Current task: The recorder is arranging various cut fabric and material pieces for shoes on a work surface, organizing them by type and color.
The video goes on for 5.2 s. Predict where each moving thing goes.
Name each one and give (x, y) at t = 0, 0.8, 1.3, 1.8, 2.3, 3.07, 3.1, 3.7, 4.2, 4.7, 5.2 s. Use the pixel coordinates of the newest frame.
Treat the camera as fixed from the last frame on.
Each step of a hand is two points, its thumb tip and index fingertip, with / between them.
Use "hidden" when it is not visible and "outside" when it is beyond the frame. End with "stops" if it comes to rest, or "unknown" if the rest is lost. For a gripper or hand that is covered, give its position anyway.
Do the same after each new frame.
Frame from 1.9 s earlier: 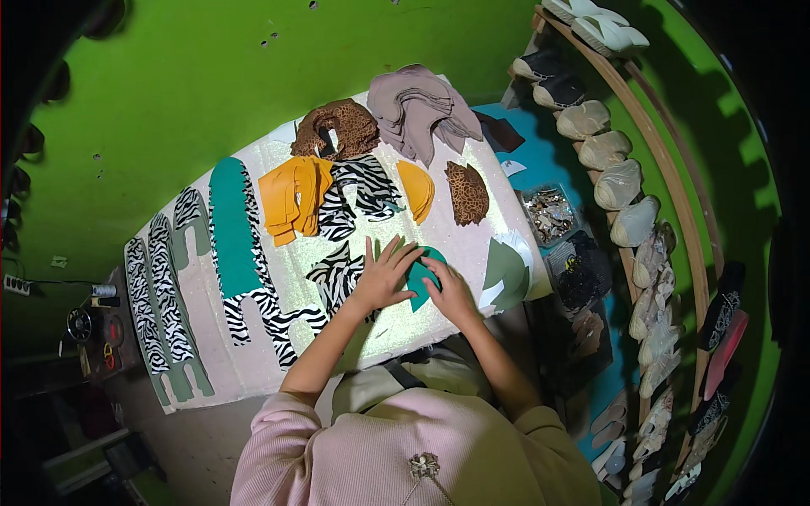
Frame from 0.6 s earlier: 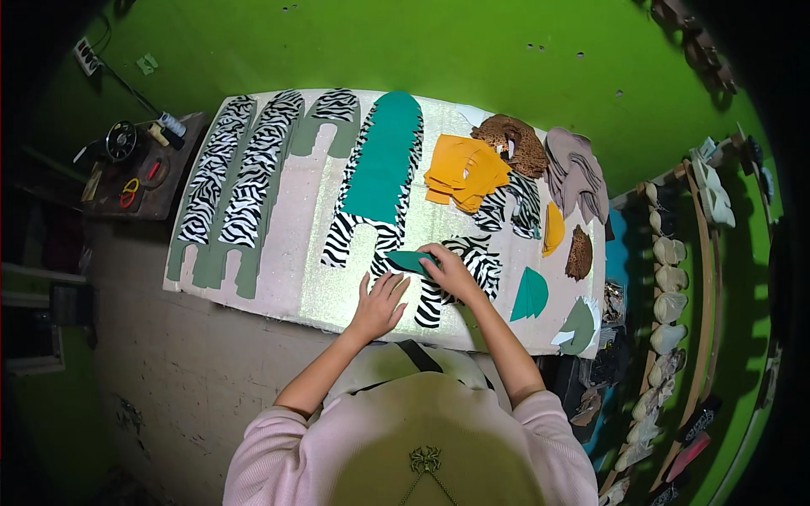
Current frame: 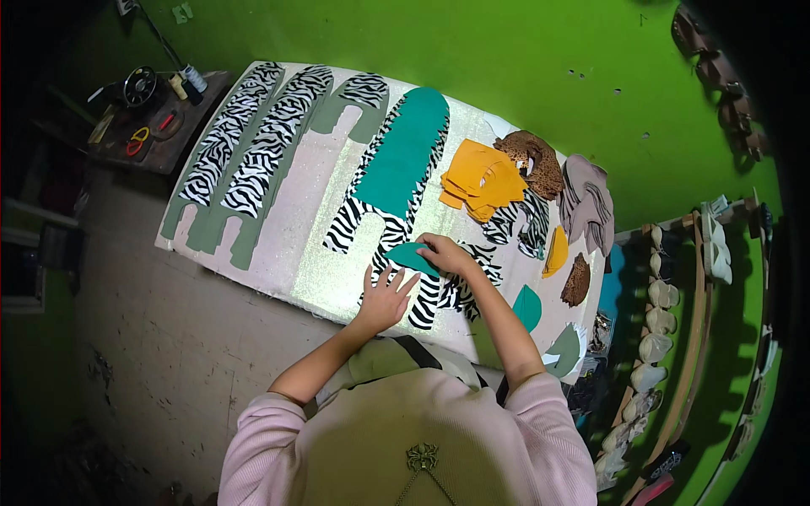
left hand: (406, 299)/(417, 275) (410, 297)/(422, 276) (409, 299)/(410, 268) (409, 299)/(409, 268) (409, 298)/(409, 268) (408, 298)/(409, 268) (408, 298)/(409, 268) (407, 297)/(407, 268) (407, 298)/(407, 268) (409, 294)/(417, 261) (391, 283)/(398, 252)
right hand: (416, 250)/(416, 246) (418, 253)/(418, 248) (417, 251)/(416, 246) (417, 252)/(416, 246) (418, 257)/(415, 244) (417, 268)/(411, 237) (416, 269)/(411, 237) (435, 275)/(427, 235) (412, 286)/(413, 262) (410, 294)/(414, 263) unknown

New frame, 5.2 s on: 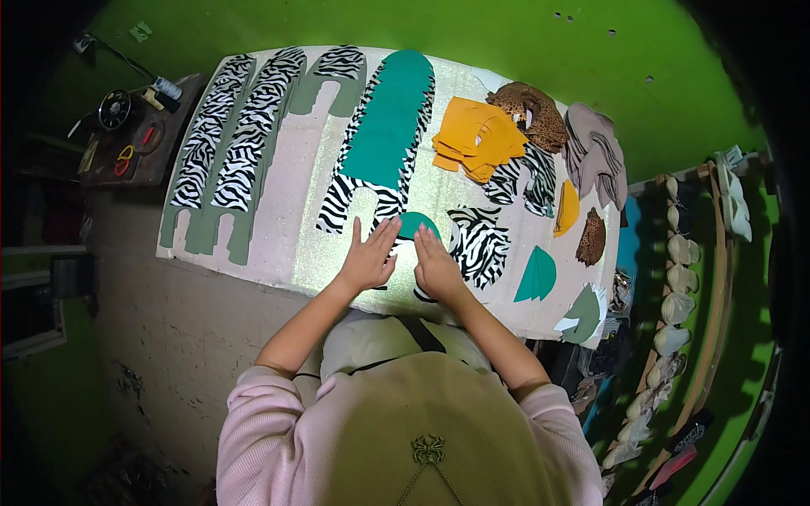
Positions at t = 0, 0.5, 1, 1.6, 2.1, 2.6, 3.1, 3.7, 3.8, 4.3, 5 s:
left hand: (393, 257)/(397, 224) (404, 255)/(419, 229) (401, 255)/(419, 228) (403, 253)/(421, 229) (397, 252)/(404, 220) (380, 256)/(399, 232) (368, 293)/(390, 270) (372, 267)/(381, 245) (374, 248)/(372, 225) (384, 231)/(376, 213) (384, 231)/(376, 216)

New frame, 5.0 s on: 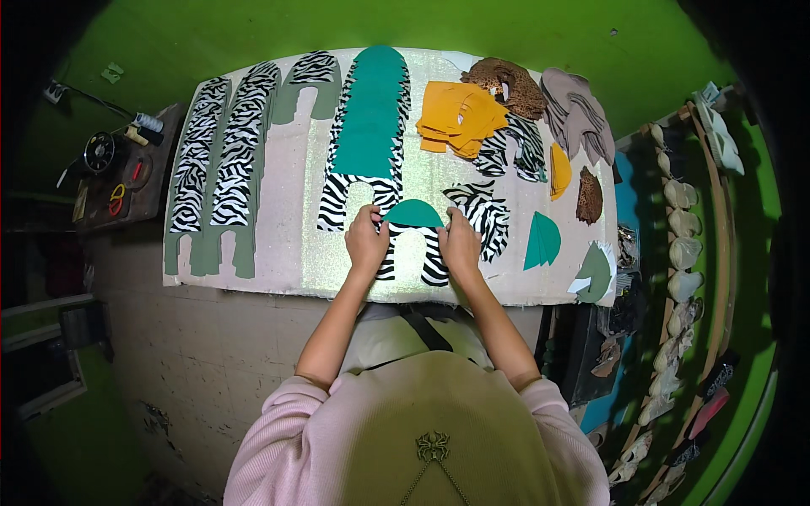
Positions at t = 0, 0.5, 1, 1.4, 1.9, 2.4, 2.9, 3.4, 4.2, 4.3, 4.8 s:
teal half-moon fabric piece: (414, 214) (412, 216) (406, 219) (374, 208) (364, 185) (364, 179) stops
zebra-print U-shaped shoe upper: (413, 230) (411, 233) (404, 235) (375, 224) (365, 202) (364, 195) stops
left hand: (385, 222)/(375, 209) (383, 227)/(378, 214) (376, 231)/(373, 220) (344, 220)/(338, 211) (335, 196)/(329, 188) (338, 190)/(333, 184) (336, 193)/(336, 189) (339, 199)/(339, 189) (355, 202)/(352, 186) (370, 200)/(367, 186) (458, 199)/(459, 185)
right hand: (439, 230)/(451, 211) (439, 231)/(447, 212) (433, 239)/(434, 222) (406, 226)/(404, 217) unknown

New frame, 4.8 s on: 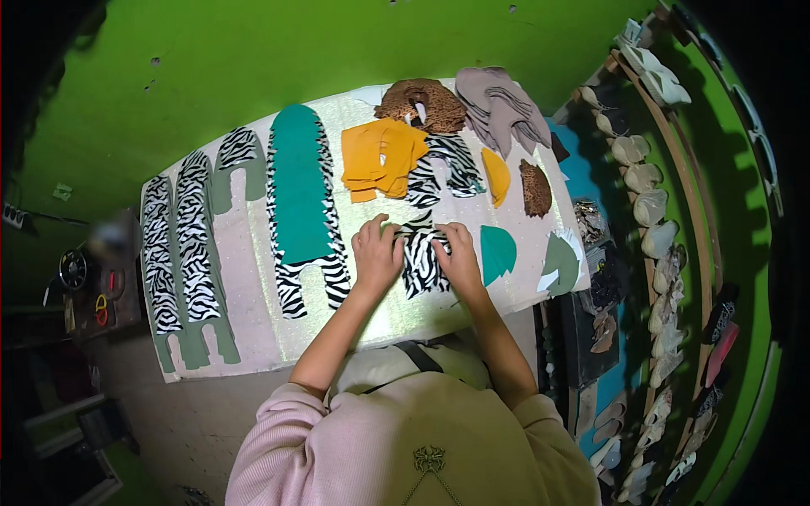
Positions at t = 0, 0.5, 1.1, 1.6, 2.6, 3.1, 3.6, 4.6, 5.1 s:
zebra-print U-shaped shoe upper: (439, 154) (439, 154) (439, 153) (456, 155) (358, 270) (360, 276) stops
left hand: (400, 240)/(397, 227) (422, 197)/(417, 181) (417, 182)/(414, 169) (438, 177)/(446, 163) (350, 324)/(351, 311) (356, 327)/(355, 317) (389, 320)/(385, 304) (493, 291)/(495, 271) (496, 285)/(492, 271)
right hand: (435, 242)/(438, 226) (475, 208)/(476, 196) (464, 187)/(461, 171) (492, 178)/(489, 165) (408, 307)/(395, 299) (404, 319)/(393, 311) (411, 313)/(403, 298) (504, 275)/(506, 261) (499, 275)/(500, 262)

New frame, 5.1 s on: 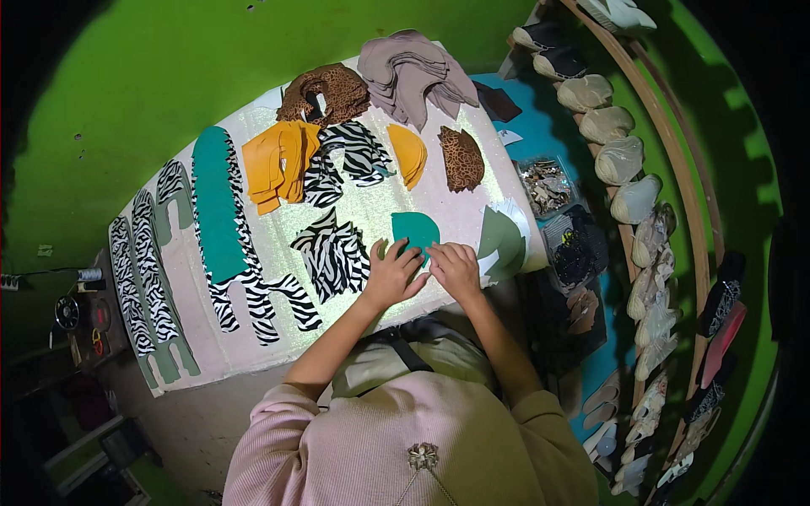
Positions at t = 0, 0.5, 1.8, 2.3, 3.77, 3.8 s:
teal half-moon fabric piece: (415, 234) (416, 233) (306, 274) (259, 302) (270, 275) (269, 275)
left hand: (426, 276)/(421, 259) (424, 271)/(420, 260) (304, 283)/(300, 278) (265, 306)/(259, 303) (284, 311)/(277, 291) (284, 311)/(277, 291)
right hand: (434, 262)/(430, 248) (439, 251)/(433, 238) (347, 266)/(338, 239) (285, 294)/(277, 271) (299, 261)/(279, 261) (300, 262)/(279, 261)

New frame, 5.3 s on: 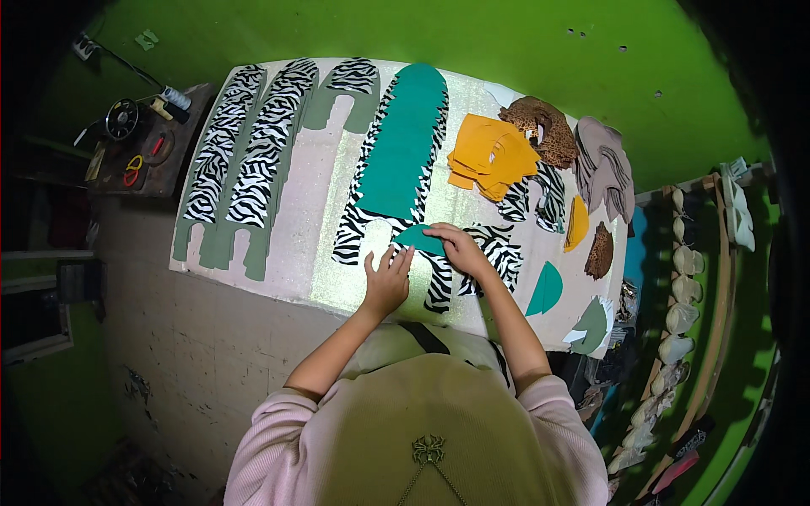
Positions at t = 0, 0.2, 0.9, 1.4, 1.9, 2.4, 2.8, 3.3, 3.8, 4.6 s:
left hand: (402, 274)/(412, 247) (402, 274)/(411, 247) (402, 274)/(409, 246) (402, 273)/(411, 247) (401, 272)/(411, 246) (402, 273)/(412, 245) (405, 272)/(411, 245) (403, 272)/(410, 245) (404, 271)/(410, 244) (411, 265)/(431, 251)
right hand: (446, 241)/(425, 230) (446, 242)/(425, 231) (443, 244)/(424, 232) (443, 246)/(424, 233) (440, 246)/(424, 232) (440, 250)/(430, 228) (402, 281)/(406, 247) (405, 278)/(419, 244) unknown

